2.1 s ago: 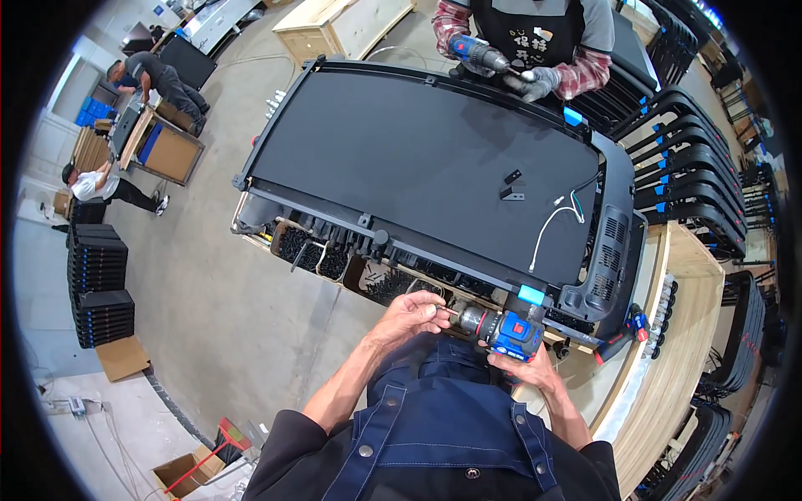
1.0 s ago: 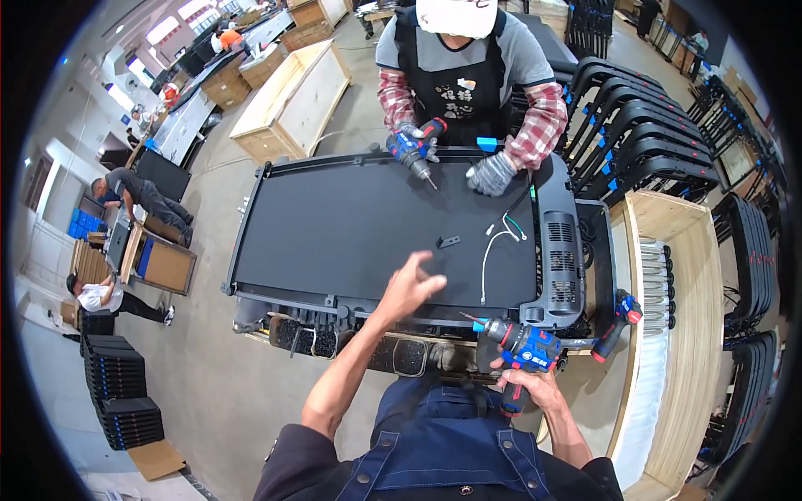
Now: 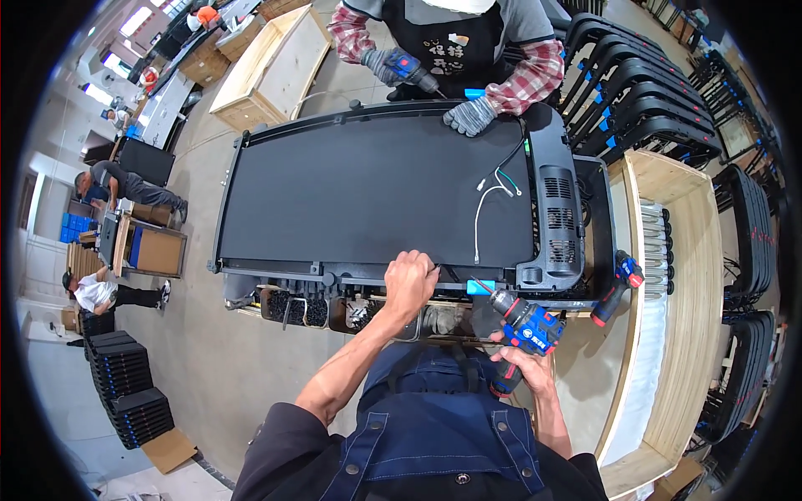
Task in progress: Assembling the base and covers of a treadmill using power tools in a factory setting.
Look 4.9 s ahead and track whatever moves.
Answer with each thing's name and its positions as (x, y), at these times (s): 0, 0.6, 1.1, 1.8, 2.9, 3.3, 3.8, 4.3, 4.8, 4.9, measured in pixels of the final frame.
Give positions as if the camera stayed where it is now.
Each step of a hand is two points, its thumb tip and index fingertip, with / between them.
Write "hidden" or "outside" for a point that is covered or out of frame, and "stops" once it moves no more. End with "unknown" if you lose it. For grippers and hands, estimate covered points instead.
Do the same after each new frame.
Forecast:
blue and red cordless drill: (528, 326) (513, 296) (503, 281) (488, 285) (493, 296) (506, 328) (487, 340) (494, 337) (507, 330) (515, 328)
small black screw: hidden hidden hidden hidden hidden hidden (426, 334) (427, 326) (436, 319) (442, 316)
left hand: (436, 271)/(427, 270) (456, 267)/(452, 259) (458, 266)/(456, 258) (460, 267)/(458, 263) (416, 329)/(417, 328) (413, 328)/(410, 325) (417, 332)/(423, 331) (420, 330)/(419, 323) (430, 322)/(431, 315) (434, 322)/(434, 312)
right hand: (505, 352)/(508, 323) (518, 321)/(522, 306) (516, 309)/(522, 296) (503, 298)/(507, 279) (513, 310)/(503, 290) (491, 360)/(495, 342) (476, 373)/(475, 349) (482, 368)/(482, 347) (491, 363)/(490, 342) (496, 361)/(495, 338)

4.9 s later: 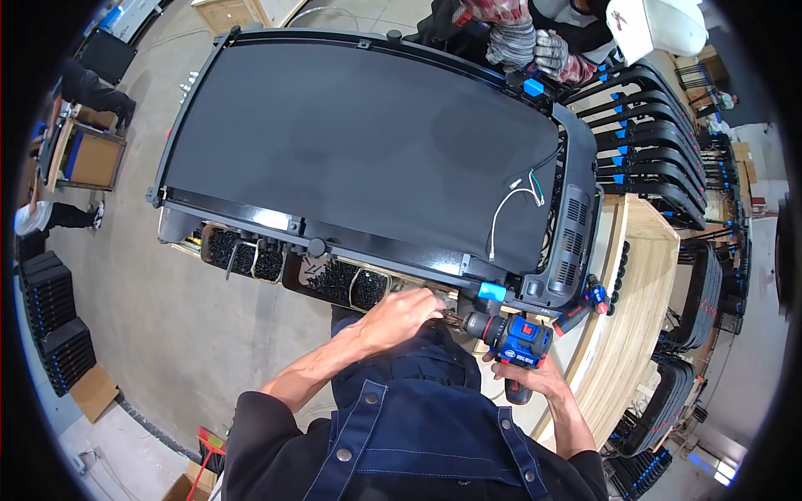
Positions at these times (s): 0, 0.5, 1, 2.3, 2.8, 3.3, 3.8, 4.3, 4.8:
blue and red cordless drill: (518, 339) (526, 326) (514, 317) (505, 296) (507, 296) (505, 297) (503, 301) (505, 297) (500, 288)
small black screw: (445, 312) (456, 298) hidden hidden hidden hidden hidden hidden hidden
left hand: (434, 316)/(437, 306) (449, 308)/(453, 295) (472, 303)/(487, 316) (521, 290)/(515, 275) (538, 300)/(535, 282) (534, 307)/(531, 290) (530, 325)/(527, 309) (531, 305)/(529, 292) (524, 284)/(521, 275)
right hand: (495, 369)/(494, 344) (505, 359)/(507, 329) (516, 337)/(519, 308) (524, 317)/(524, 305) (533, 332)/(531, 317) (528, 334)/(526, 319) (521, 344)/(522, 329) (527, 331)/(529, 320) (527, 318)/(528, 308)

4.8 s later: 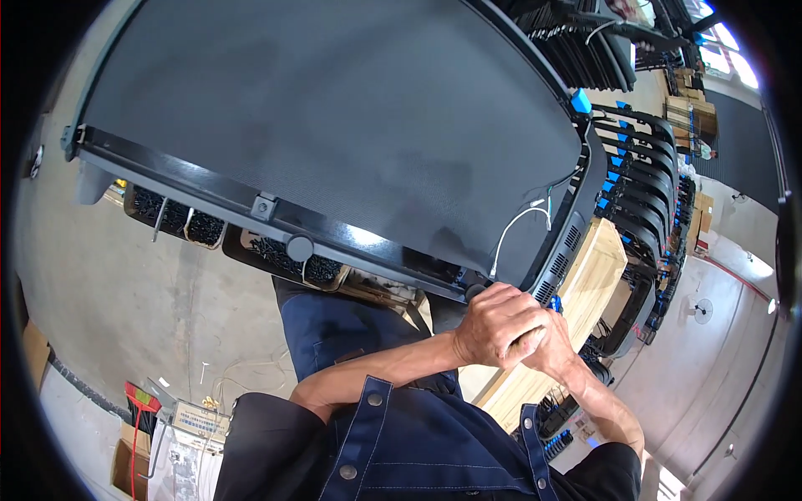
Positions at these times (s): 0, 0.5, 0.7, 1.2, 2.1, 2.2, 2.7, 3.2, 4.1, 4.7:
blue and red cordless drill: (501, 316) (499, 376) (407, 340) (379, 287) hidden hidden hidden hidden hidden hidden
assembled treadmill base with motor cover: (345, 119) (345, 106) (350, 81) (366, 95) hidden hidden hidden hidden hidden hidden
left hand: (540, 332)/(540, 322) (253, 226)/(233, 197) (245, 224)/(237, 194) (238, 210)/(238, 206) unknown
right hand: (513, 343)/(516, 333) (472, 381)/(481, 350) (399, 343)/(415, 325) (345, 289)/(362, 275) (341, 105)/(274, 84) (296, 134)/(233, 118) (142, 224)/(109, 226) (88, 113)/(71, 133) unknown

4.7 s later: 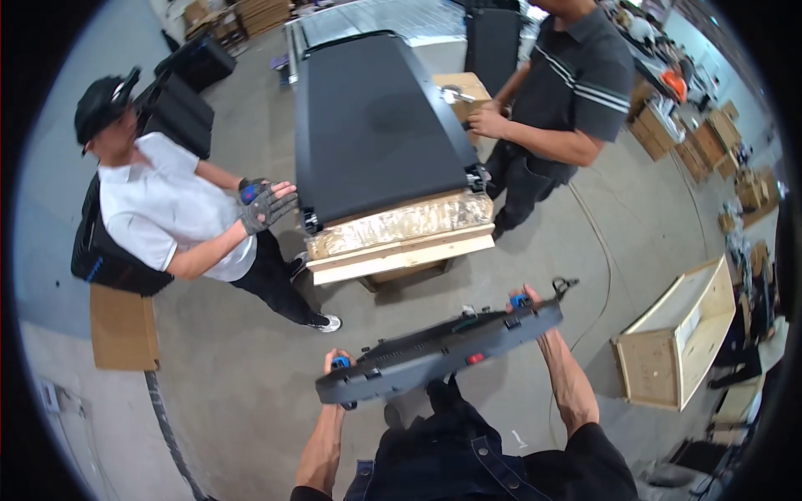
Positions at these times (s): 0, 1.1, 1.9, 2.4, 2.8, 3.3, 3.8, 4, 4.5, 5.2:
assembled treadmill base with motor cover: (436, 353) (466, 322) (466, 322) (466, 322) (466, 322) (466, 322) (466, 322) (466, 322) (466, 322) hidden
left hand: (328, 353)/(339, 358) (410, 484)/(405, 478) outside outside outside outside outside outside outside unknown
right hand: (522, 284)/(508, 295) outside outside outside outside outside outside outside outside unknown

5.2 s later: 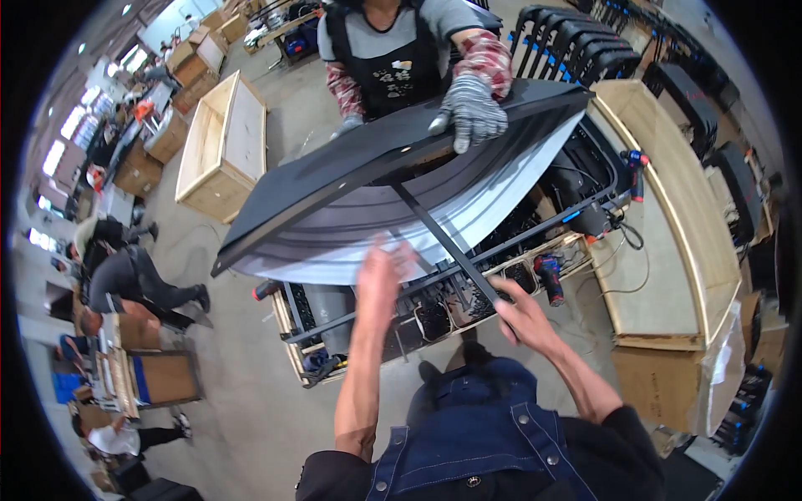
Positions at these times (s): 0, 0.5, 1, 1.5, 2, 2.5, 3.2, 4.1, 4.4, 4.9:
long black support strip: (446, 244) (400, 186) (412, 202) (428, 244) (431, 262) hidden hidden hidden hidden hidden
treadmill deck board with belt: (401, 175) (392, 164) (400, 168) (409, 182) (406, 186) (397, 194) (401, 211) (427, 201) (456, 194) (430, 201)
left hand: (381, 254)/(393, 242) (284, 172)/(305, 168) (309, 196)/(321, 196) (356, 240)/(366, 242) (373, 252)/(383, 252) (357, 279)/(372, 273) (370, 298)/(381, 300) (351, 319)/(364, 309) (335, 324)/(351, 317) (336, 306)/(346, 297)
right hand: (497, 305)/(490, 290) (424, 230)/(420, 212) (426, 230)/(423, 214) (427, 232)/(421, 235) (426, 239)/(427, 254) (566, 176)/(560, 175) (580, 183)/(582, 194) (578, 190)/(575, 196) (575, 196)/(574, 199) (627, 221)/(627, 223)

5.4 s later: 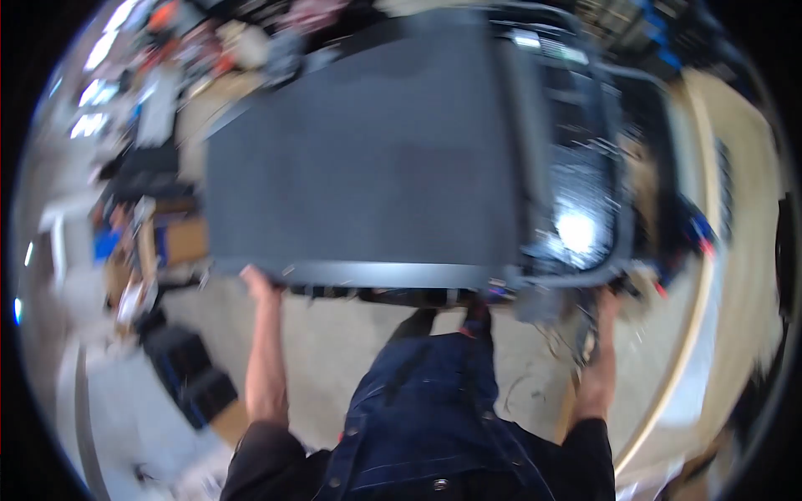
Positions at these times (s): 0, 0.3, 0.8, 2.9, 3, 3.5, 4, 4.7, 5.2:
treadmill deck board with belt: (370, 163) (378, 185) (335, 164) stops
black pneumatic screwdriver with hose: (620, 286) (662, 283) (669, 449) (293, 297) (288, 297) (246, 278) (254, 277) (277, 283) (277, 283)
small dark bolt: hidden hidden hidden (301, 294) (303, 290) (251, 287) hidden hidden hidden
slim metal wrench: hidden hidden (320, 287) (320, 287) (320, 287) (320, 287) (320, 287) (328, 276) (320, 346)
left hand: (243, 263)/(257, 254) (248, 274)/(272, 266) (320, 280)/(320, 280) (292, 295)/(304, 291) (294, 289)/(306, 286) (288, 271)/(320, 270) (272, 267)/(297, 264) (321, 289)/(318, 276) (312, 317)/(325, 310)
right hand: (601, 281)/(605, 277) (623, 272)/(621, 270) (659, 427)/(667, 413) (270, 289)/(283, 250) (267, 290)/(277, 251) (257, 282)/(237, 261) (262, 285)/(249, 241) (360, 284)/(360, 276) (344, 294)/(347, 287)

